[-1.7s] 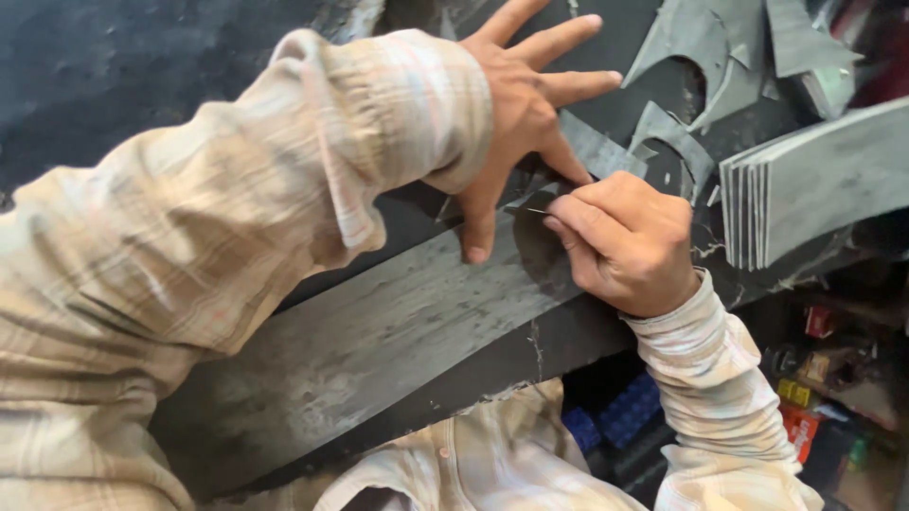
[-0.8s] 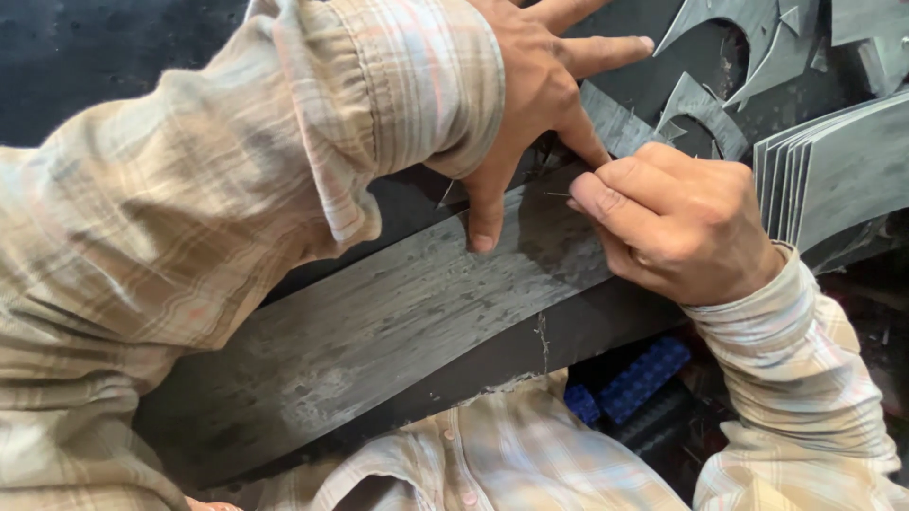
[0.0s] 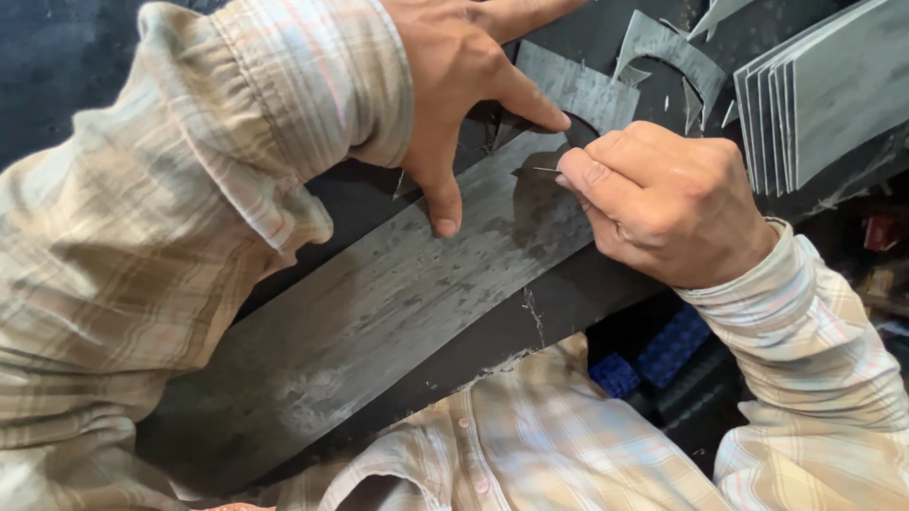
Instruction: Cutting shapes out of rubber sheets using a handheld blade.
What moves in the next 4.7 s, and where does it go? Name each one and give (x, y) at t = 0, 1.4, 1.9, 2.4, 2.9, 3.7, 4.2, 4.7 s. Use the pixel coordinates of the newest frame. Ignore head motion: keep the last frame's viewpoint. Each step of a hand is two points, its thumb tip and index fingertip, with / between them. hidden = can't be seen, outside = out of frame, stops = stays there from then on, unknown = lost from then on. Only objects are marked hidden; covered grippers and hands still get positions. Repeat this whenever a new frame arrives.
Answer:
long grey rubber strip: (391, 312) (391, 312) (391, 312) (391, 312) (391, 312) (377, 242) (428, 227) (426, 232)
blade with yellow handle: (548, 170) (624, 208) (638, 212) (628, 228) (626, 262) (836, 308) stops
left hand: (440, 226)/(542, 104) (464, 210)/(588, 104) (471, 200)/(570, 88) (468, 195)/(578, 86) (467, 186)/(576, 84) (486, 175)/(578, 58) (586, 138)/(580, 137) (606, 157)/(607, 164)
right hand: (579, 180)/(565, 160) (601, 224)/(615, 224) (603, 225)/(616, 225) (590, 239)/(603, 252) (582, 263)/(594, 285) (591, 209)/(630, 186) (668, 200)/(777, 165) (607, 209)/(771, 159)

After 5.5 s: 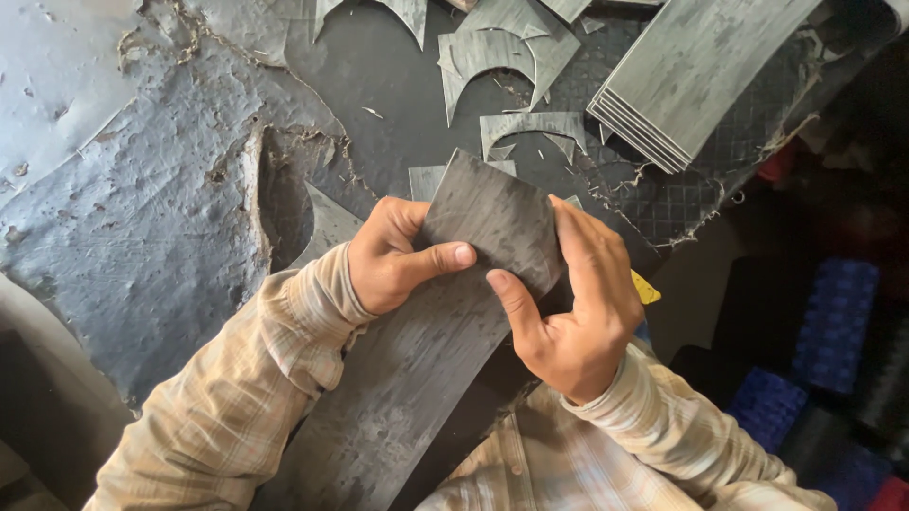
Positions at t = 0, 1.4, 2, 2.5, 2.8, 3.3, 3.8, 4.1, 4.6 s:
long grey rubber strip: (405, 355) (386, 385) (385, 393) (380, 399) (390, 399) (373, 420) (368, 424) stops
left hand: (468, 253)/(486, 251) (483, 269)/(497, 256) (495, 280)/(491, 266) (494, 298)/(479, 286) (506, 301)/(489, 300) (505, 312)/(482, 305) (504, 321)/(483, 310) (504, 322)/(488, 309) (500, 320)/(481, 304)
right hand: (494, 265)/(559, 200) (496, 272)/(518, 235) (496, 256)/(526, 184) (503, 274)/(518, 252) (528, 257)/(544, 202) (507, 286)/(502, 238) (503, 297)/(491, 257) (502, 287)/(493, 261) (510, 279)/(492, 253)

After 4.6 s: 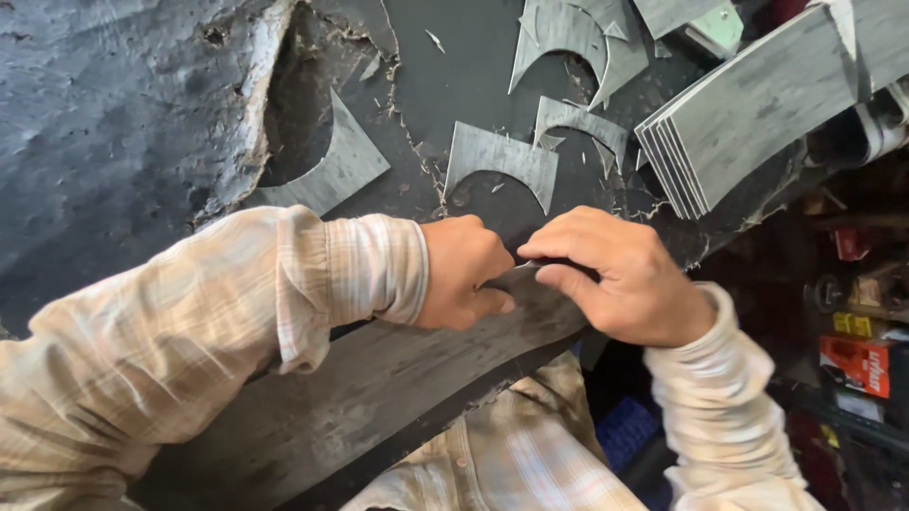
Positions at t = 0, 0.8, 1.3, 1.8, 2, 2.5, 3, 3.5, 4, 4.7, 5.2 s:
long grey rubber strip: (362, 395) (355, 399) (351, 406) (357, 394) (363, 387) (406, 363) (402, 349) (396, 342) (390, 307) (421, 415) (503, 385)
blade with yellow handle: (647, 339) (647, 339) (647, 339) (647, 339) (647, 339) (647, 339) (647, 339) (647, 339) (647, 339) (621, 304) (577, 351)
arch-shaped grey rubber offcut: hidden hidden hidden hidden hidden (612, 233) (644, 222) (661, 206) (810, 194) (840, 144) (840, 144)
left hand: (506, 310)/(483, 288) (512, 293)/(476, 282) (519, 272)/(483, 267) (511, 270)/(486, 265) (506, 269)/(485, 263) (542, 245)/(499, 242) (540, 234)/(493, 243) (534, 219)/(497, 241) (513, 131)/(475, 165) (503, 278)/(470, 276) (498, 367)/(468, 379)
right hand: (543, 277)/(538, 246) (540, 254)/(539, 244) (536, 254)/(535, 253) (534, 245)/(533, 245) (540, 241)/(542, 250) (598, 237)/(604, 176) (619, 269)/(615, 243) (619, 289)/(620, 231) (729, 235)/(808, 193) (633, 327)/(643, 318) (591, 356)/(608, 366)

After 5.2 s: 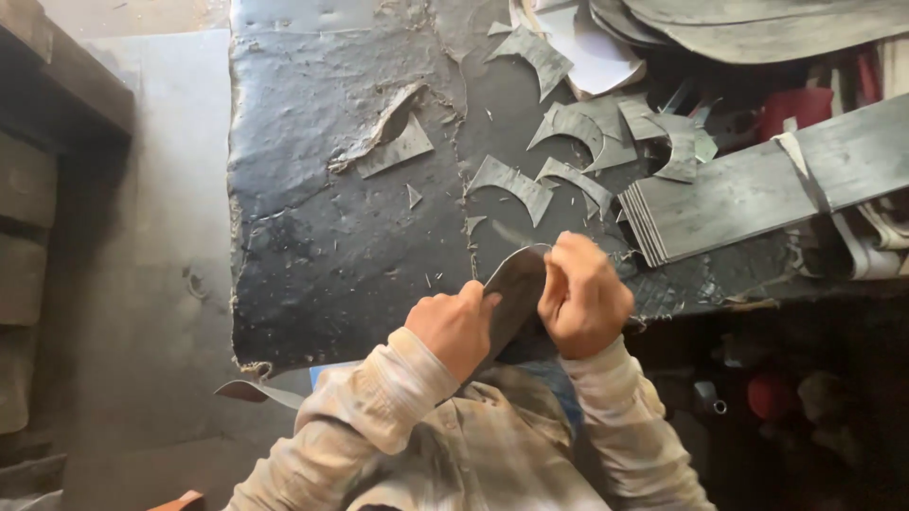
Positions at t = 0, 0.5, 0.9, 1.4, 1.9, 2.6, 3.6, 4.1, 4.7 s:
long grey rubber strip: (497, 319) (514, 308) (496, 338) (439, 327) (493, 337) (483, 335) (496, 334) (500, 364) (507, 350)
blade with yellow handle: (547, 271) (500, 281) (540, 282) (592, 283) (632, 280) (585, 251) (620, 269) (633, 255) (649, 239)
left hand: (496, 300)/(475, 310) (490, 317)/(481, 320) (478, 326)/(453, 339) (463, 235)/(455, 266) (522, 260)/(538, 257) (515, 295)/(519, 250) (521, 298)/(526, 262) (525, 313)/(526, 285) (533, 313)/(543, 279)
right hand: (549, 257)/(556, 254) (540, 299)/(520, 278) (689, 272)/(678, 248) (585, 280)/(587, 278) (600, 263)/(616, 264) (535, 264)/(577, 250) (579, 262)/(603, 249) (562, 239)/(599, 224) (630, 251)/(630, 248)

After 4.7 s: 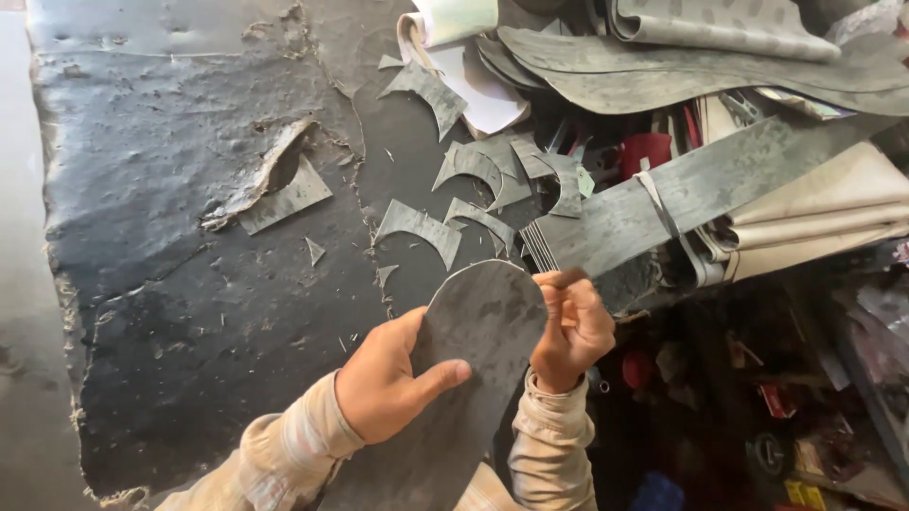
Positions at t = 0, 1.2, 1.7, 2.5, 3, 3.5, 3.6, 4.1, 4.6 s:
long grey rubber strip: (447, 412) (455, 382) (484, 427) (498, 454) (506, 462) (542, 399) (523, 400) (550, 421) (546, 424)
blade with yellow handle: (567, 278) (480, 365) (482, 394) (502, 427) (511, 440) (593, 455) (607, 436) (563, 390) hidden
left hand: (468, 369)/(473, 328) (464, 380)/(450, 384) (468, 413)/(474, 393) (478, 451)/(490, 419) (483, 461)/(495, 434) (517, 399)/(522, 393) (514, 377)/(509, 370) (532, 411)/(540, 400) (521, 433)/(531, 409)
right hand: (550, 284)/(549, 280) (502, 376)/(505, 365) (500, 425)/(502, 403) (528, 459)/(524, 433) (524, 465)/(530, 452) (592, 471)/(593, 464) (608, 456)/(612, 448) (576, 417)/(593, 408) (560, 431)/(573, 421)

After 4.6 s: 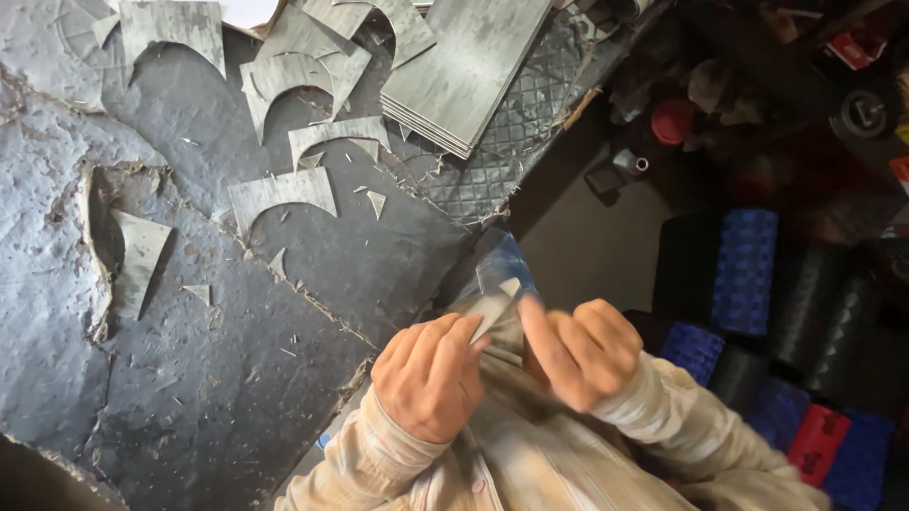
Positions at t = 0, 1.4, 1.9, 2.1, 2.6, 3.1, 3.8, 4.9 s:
long grey rubber strip: (491, 324) (391, 347) (379, 346) (383, 340) (400, 356) (393, 362) (403, 369) (414, 391)
blade with yellow handle: hidden (460, 272) (449, 271) (447, 268) (448, 249) (466, 257) (490, 268) hidden
left hand: (472, 344)/(463, 322) (339, 274)/(382, 280) (332, 273)/(367, 283) (342, 271)/(369, 286) (392, 309)/(406, 294) (397, 323)/(404, 308) (395, 334)/(406, 317) (436, 351)/(426, 359)
right hand: (529, 305)/(528, 296) (438, 266)/(442, 265) (393, 296)/(423, 255) (387, 287)/(396, 252) (392, 245)/(407, 234) (414, 272)/(422, 246) (430, 300)/(444, 269) (376, 317)/(382, 325)

